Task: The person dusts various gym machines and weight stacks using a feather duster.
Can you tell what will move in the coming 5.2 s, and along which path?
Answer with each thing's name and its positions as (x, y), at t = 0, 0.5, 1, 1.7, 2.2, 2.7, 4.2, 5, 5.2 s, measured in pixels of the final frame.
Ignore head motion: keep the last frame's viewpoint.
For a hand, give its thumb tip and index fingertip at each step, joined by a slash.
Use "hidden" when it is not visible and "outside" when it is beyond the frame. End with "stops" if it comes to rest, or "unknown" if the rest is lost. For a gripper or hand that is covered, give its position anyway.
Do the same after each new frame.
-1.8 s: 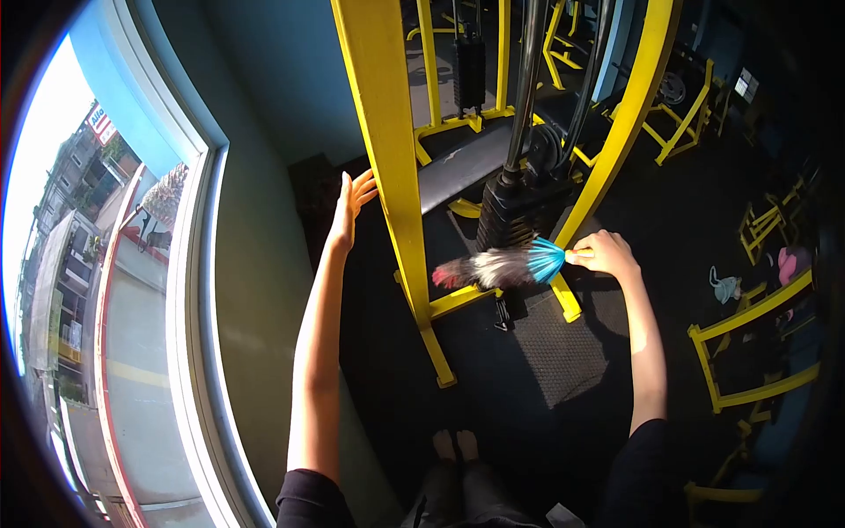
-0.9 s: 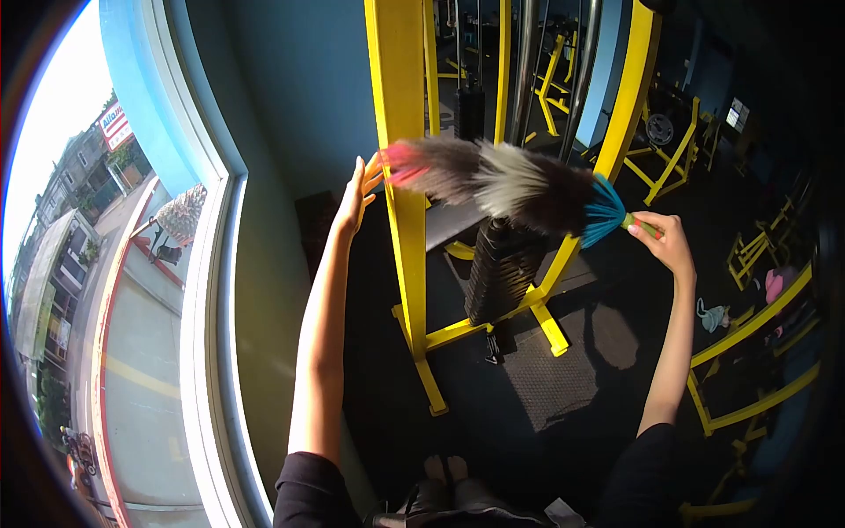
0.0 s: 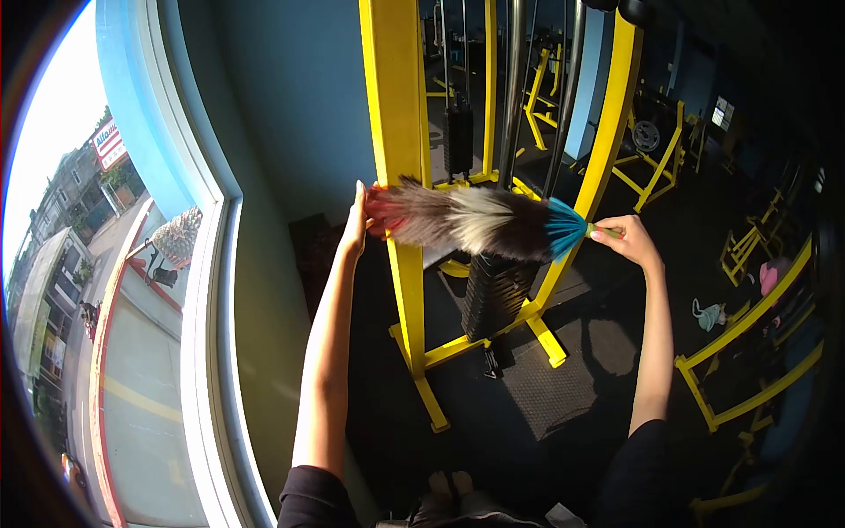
multicolored feather duster: (491, 222) (463, 29) outside hidden hidden hidden hidden (497, 134) (482, 229)
left hand: (359, 183)/(379, 184) (399, 199)/(383, 188) (401, 199)/(382, 178) (403, 143)/(367, 112) (409, 140)/(380, 111) (412, 140)/(384, 115) (408, 135)/(386, 116) (401, 92)/(381, 83) (409, 88)/(390, 82)
right hand: (598, 228)/(598, 222) (589, 109)/(582, 109) outside/(580, 9) unknown

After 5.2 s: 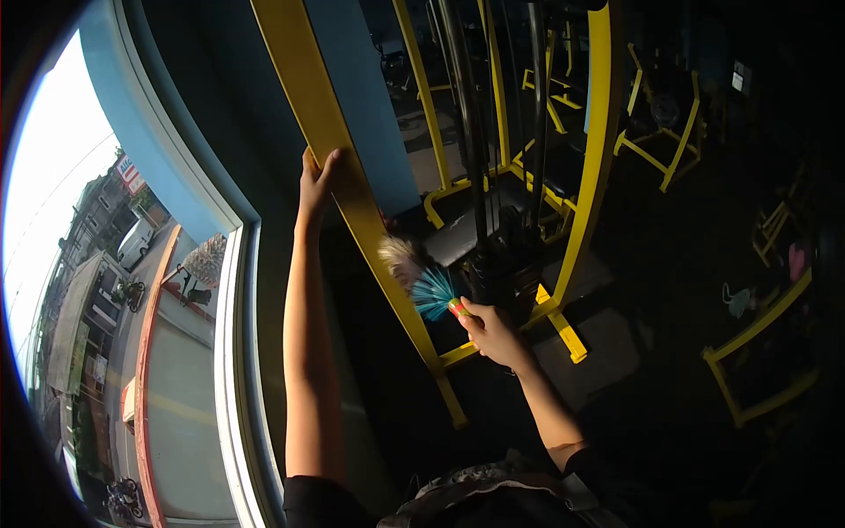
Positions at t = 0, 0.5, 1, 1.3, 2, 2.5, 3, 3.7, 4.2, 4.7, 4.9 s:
multicolored feather duster: (417, 275) (428, 307) (428, 318) (437, 340) (431, 334) (445, 365) (445, 372) (453, 380) (455, 383) (475, 404) (473, 420)
left hand: (336, 150)/(327, 140) (374, 221)/(346, 204) (386, 247)/(370, 237) (385, 245)/(376, 239) (383, 244)/(374, 239) (385, 245)/(372, 237) (416, 316)/(400, 307) (433, 346)/(417, 338) stops
right hand: (460, 315)/(458, 294) (462, 363)/(456, 353) (462, 390)/(455, 386) (454, 384)/(451, 387) (446, 375)/(443, 375) (456, 398)/(453, 399) (459, 409)/(454, 410) (471, 407)/(472, 403) (472, 408)/(474, 405) (500, 430)/(501, 425) (502, 433)/(502, 428)

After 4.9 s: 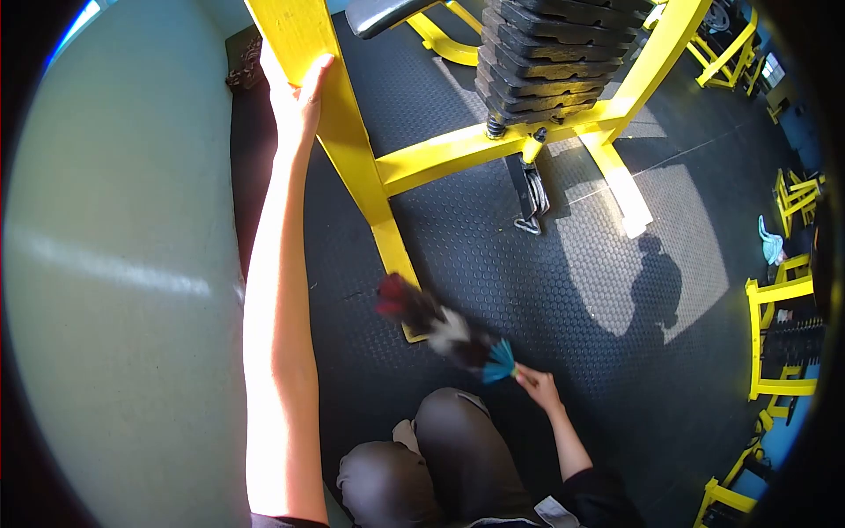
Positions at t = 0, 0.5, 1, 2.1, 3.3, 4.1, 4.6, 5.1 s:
multicolored feather duster: (452, 333) (455, 331) (422, 286) hidden hidden hidden hidden hidden
right hand: (518, 373)/(518, 360) (509, 382)/(509, 371) (482, 338)/(486, 329) unknown

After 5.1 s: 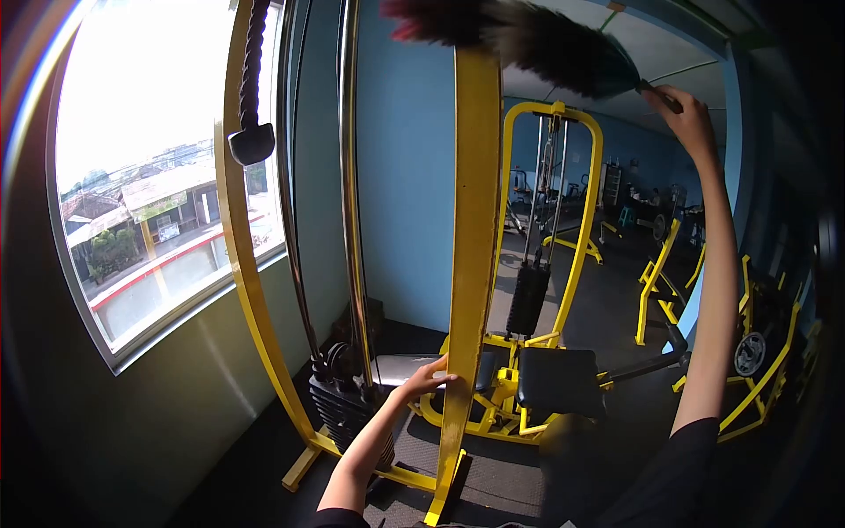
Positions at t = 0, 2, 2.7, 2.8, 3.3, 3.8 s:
multicolored feather duster: (528, 37) hidden (549, 65) (487, 75) (476, 158) (467, 308)

